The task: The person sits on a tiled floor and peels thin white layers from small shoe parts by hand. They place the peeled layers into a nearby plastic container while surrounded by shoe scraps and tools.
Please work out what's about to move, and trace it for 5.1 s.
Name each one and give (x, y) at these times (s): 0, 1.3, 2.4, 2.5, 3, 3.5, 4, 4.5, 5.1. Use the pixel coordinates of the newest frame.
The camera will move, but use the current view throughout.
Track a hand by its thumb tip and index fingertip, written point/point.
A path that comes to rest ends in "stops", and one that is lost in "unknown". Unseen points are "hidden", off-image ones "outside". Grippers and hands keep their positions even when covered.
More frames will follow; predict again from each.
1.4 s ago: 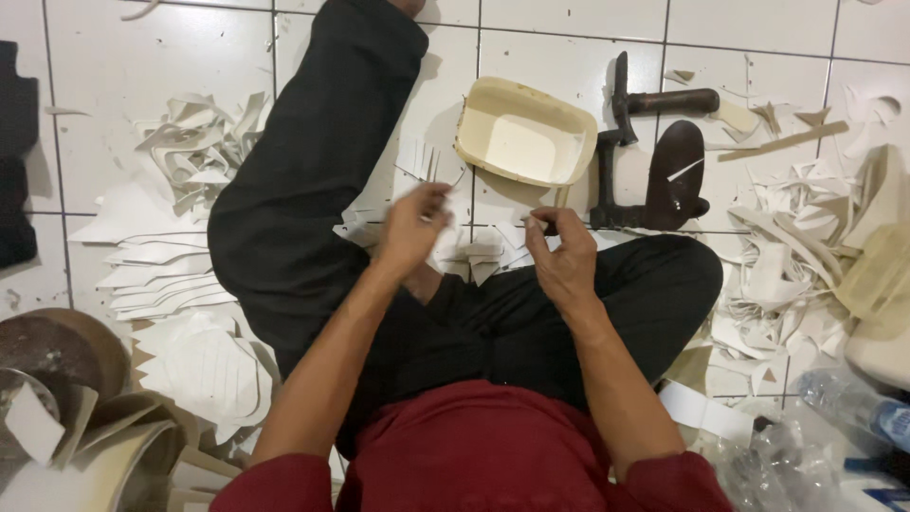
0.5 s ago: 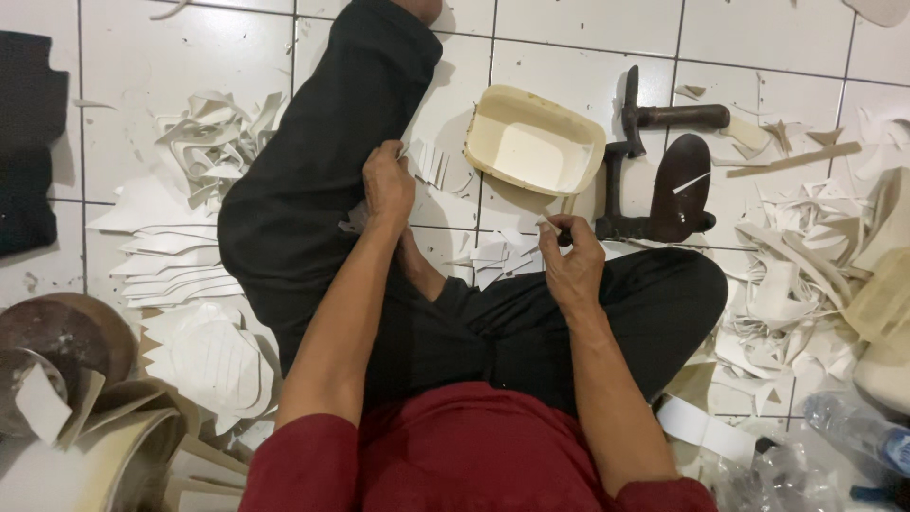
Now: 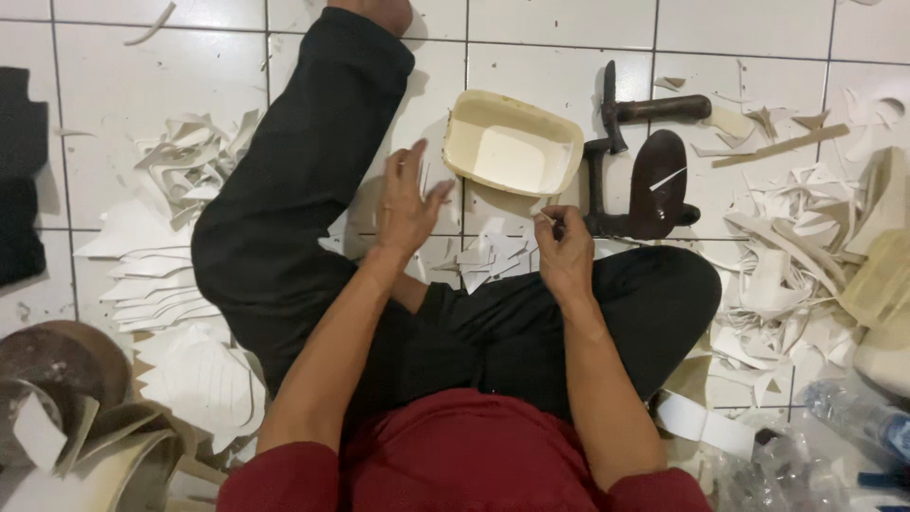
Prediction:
cream plastic tub: (513, 144) (521, 111) stops
small whitish glue applicator: (542, 215) (519, 175) (573, 247) (568, 246) (567, 239) (560, 237) (617, 250) (572, 256) (552, 251)
heap of small white cut pieces: (495, 256) (495, 256) (511, 250) (520, 221) (493, 210) stops
left hand: (450, 182)/(422, 143) (468, 149)/(456, 146) (517, 254)/(529, 218) (517, 246)/(528, 206) (334, 284)/(321, 256) (116, 364)/(103, 306) (261, 440)/(249, 388) (272, 371)/(235, 359) (344, 281)/(334, 255)
right hand: (542, 220)/(545, 215) (520, 177)/(523, 171) (574, 250)/(576, 241) (570, 248)/(574, 239) (569, 239)/(568, 236) (565, 239)/(564, 234) (616, 250)/(614, 247) (572, 248)/(575, 239) (551, 253)/(552, 249)

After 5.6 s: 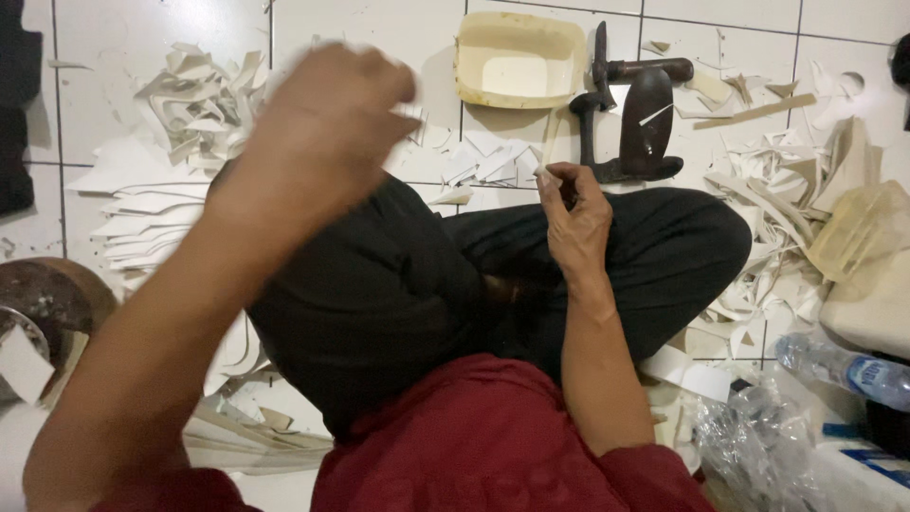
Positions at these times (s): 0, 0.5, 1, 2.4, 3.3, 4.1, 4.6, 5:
small whitish glue applicator: (542, 174) (542, 154) (529, 80) (501, 85) (501, 92) (503, 101) (511, 97) (522, 117)
small white shoe piece: hidden hidden hidden (474, 59) (486, 69) (489, 72) (492, 76) (395, 58)
left hand: (424, 129)/(397, 120) (467, 182)/(468, 173) (469, 196)/(466, 169) (470, 90)/(478, 75) (475, 104)/(490, 85) (478, 108)/(495, 87) (477, 111)/(495, 90) (390, 81)/(393, 68)
right hand: (546, 179)/(548, 176) (547, 161)/(552, 153) (534, 79)/(535, 79) (502, 92)/(507, 79) (503, 97)/(504, 88) (507, 106)/(507, 94) (515, 100)/(518, 93) (528, 118)/(528, 112)

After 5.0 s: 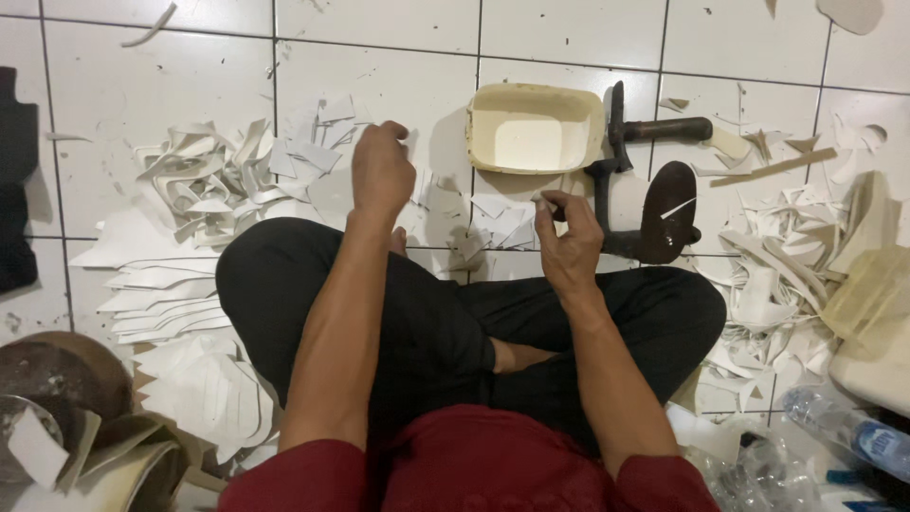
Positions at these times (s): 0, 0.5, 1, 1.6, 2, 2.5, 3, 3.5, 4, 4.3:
small whitish glue applicator: (539, 199) (544, 209) (544, 143) (549, 147) (556, 160) (534, 189) (528, 199) (516, 217) (532, 203) (542, 187)
small white shoe piece: (408, 145) (403, 160) (397, 175) stops
small white shoe piece: hidden hidden hidden (498, 206) (487, 182) (508, 179) (516, 190) (518, 194) (520, 203) (522, 204)
left hand: (400, 150)/(403, 136) (394, 182)/(391, 167) (490, 233)/(495, 205) (489, 220)/(498, 200) (483, 186)/(463, 183) (499, 185)/(503, 161) (508, 198)/(520, 172) (504, 202)/(519, 175) (508, 210)/(527, 184) (507, 209)/(526, 183)
right hand: (545, 202)/(545, 195) (544, 209)/(547, 203) (546, 146)/(549, 140) (557, 149)/(556, 143) (557, 165)/(562, 158) (537, 197)/(543, 187) (531, 201)/(534, 193) (518, 221)/(519, 212) (533, 208)/(532, 201) (546, 194)/(549, 187)

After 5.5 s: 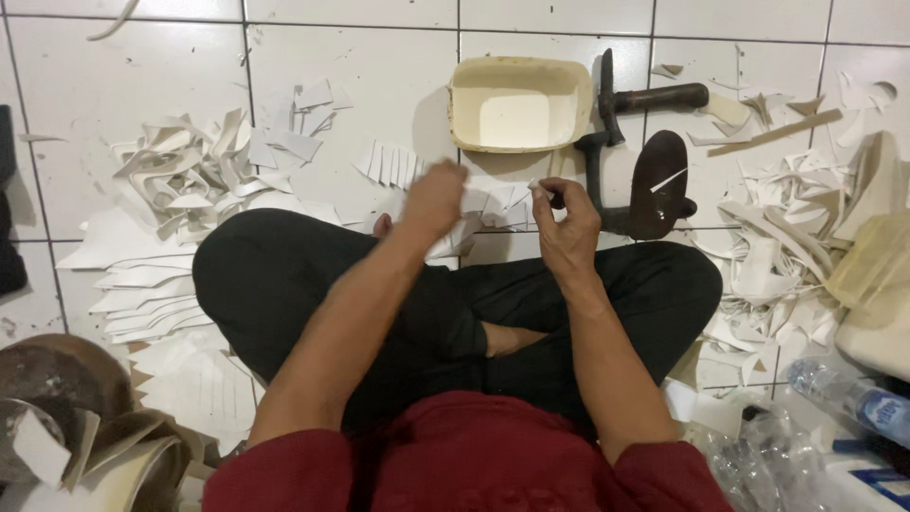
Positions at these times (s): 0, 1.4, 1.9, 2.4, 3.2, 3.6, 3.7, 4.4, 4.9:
small whitish glue applicator: (536, 188) (538, 116) (556, 153) (507, 192) (493, 202) (516, 173) (510, 184) (478, 211) (510, 204)
small white shoe piece: hidden hidden (471, 187) (487, 177) (494, 184) (498, 192) (493, 192) (466, 176) (352, 140)
left hand: (449, 197)/(455, 181) (488, 212)/(494, 198) (474, 190)/(469, 181) (480, 180)/(489, 157) (485, 190)/(503, 164) (487, 196)/(504, 170) (486, 194)/(503, 167) (461, 180)/(472, 151) (348, 145)/(350, 138)
right hand: (538, 188)/(542, 183) (541, 121)/(542, 110) (557, 164)/(563, 151) (508, 200)/(514, 189) (499, 206)/(500, 198) (522, 179)/(525, 171) (512, 191)/(514, 183) (485, 216)/(483, 208) (512, 205)/(514, 200)

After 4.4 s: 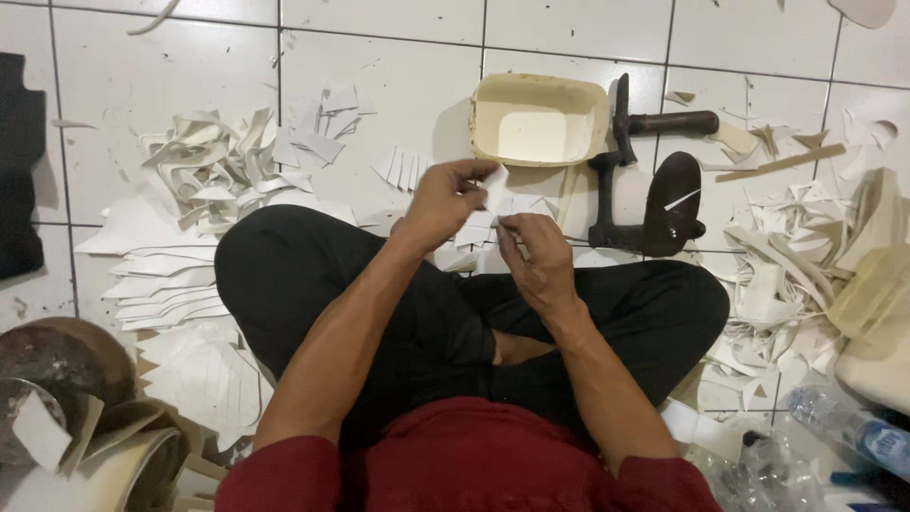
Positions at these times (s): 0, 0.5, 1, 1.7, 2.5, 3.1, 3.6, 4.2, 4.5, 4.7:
small whitish glue applicator: (496, 222) (526, 217) (556, 155) (547, 135) (556, 164) (512, 200) (516, 180) (519, 178) (500, 206) (494, 215)
small white shoe piece: (493, 186) (377, 148) (371, 159) stops
small white shoe piece: hidden hidden hidden hidden (476, 175) (497, 175) (503, 186) (505, 194) (502, 187) (501, 186)
left hand: (480, 192)/(492, 165) (369, 153)/(370, 146) (469, 229)/(479, 217) (483, 221)/(490, 204) (472, 180)/(476, 160) (487, 182)/(497, 159) (493, 193)/(507, 169) (494, 199)/(510, 172) (490, 197)/(505, 170) (488, 196)/(502, 169)
right hand: (503, 227)/(501, 220) (528, 219)/(530, 214) (555, 161)/(563, 154) (555, 135)/(553, 130) (557, 174)/(564, 166) (514, 205)/(519, 194) (518, 189)/(521, 180) (525, 184)/(528, 175) (502, 210)/(504, 203) (495, 218)/(497, 211)

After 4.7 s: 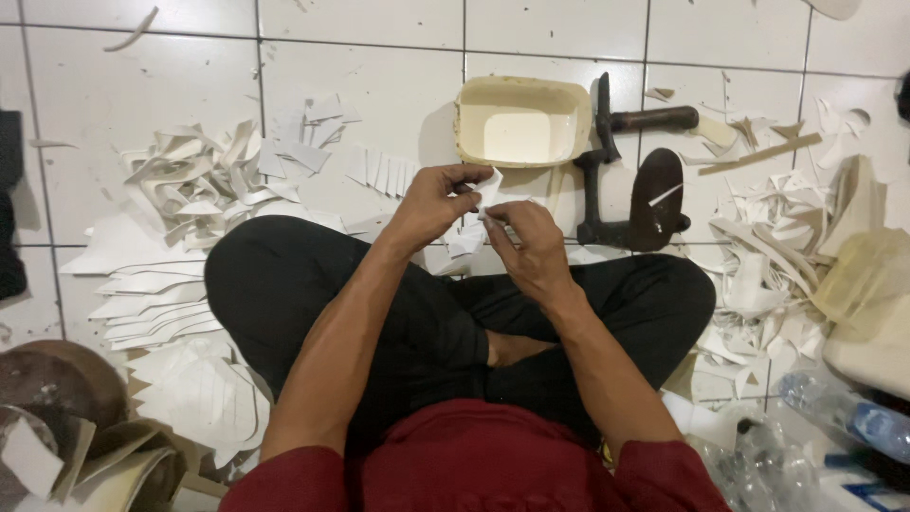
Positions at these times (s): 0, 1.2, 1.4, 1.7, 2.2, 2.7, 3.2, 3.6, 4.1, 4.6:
small whitish glue applicator: (482, 215) (504, 222) (508, 223) (513, 222) (540, 143) (527, 145) (539, 139) (515, 191) (502, 197) (485, 224)
small white shoe piece: (488, 186) (344, 138) (350, 149) (347, 154) (342, 162) stops
small white shoe piece: hidden hidden hidden hidden hidden hidden (488, 211) (484, 189) (490, 207) (490, 202)
left hand: (476, 197)/(488, 169) (340, 135)/(345, 146) (340, 152)/(344, 153) (342, 164)/(345, 163) (460, 246)/(469, 231) (462, 247)/(469, 239) (482, 221)/(482, 201) (477, 198)/(484, 173) (477, 210)/(496, 183) (476, 212)/(493, 184)
right hand: (483, 218)/(485, 211) (508, 227)/(509, 223) (511, 226)/(514, 221) (515, 224)/(519, 219) (539, 144)/(548, 141) (535, 146)/(534, 142) (543, 144)/(548, 133) (517, 199)/(524, 189) (505, 203)/(508, 195) (490, 229)/(491, 223)

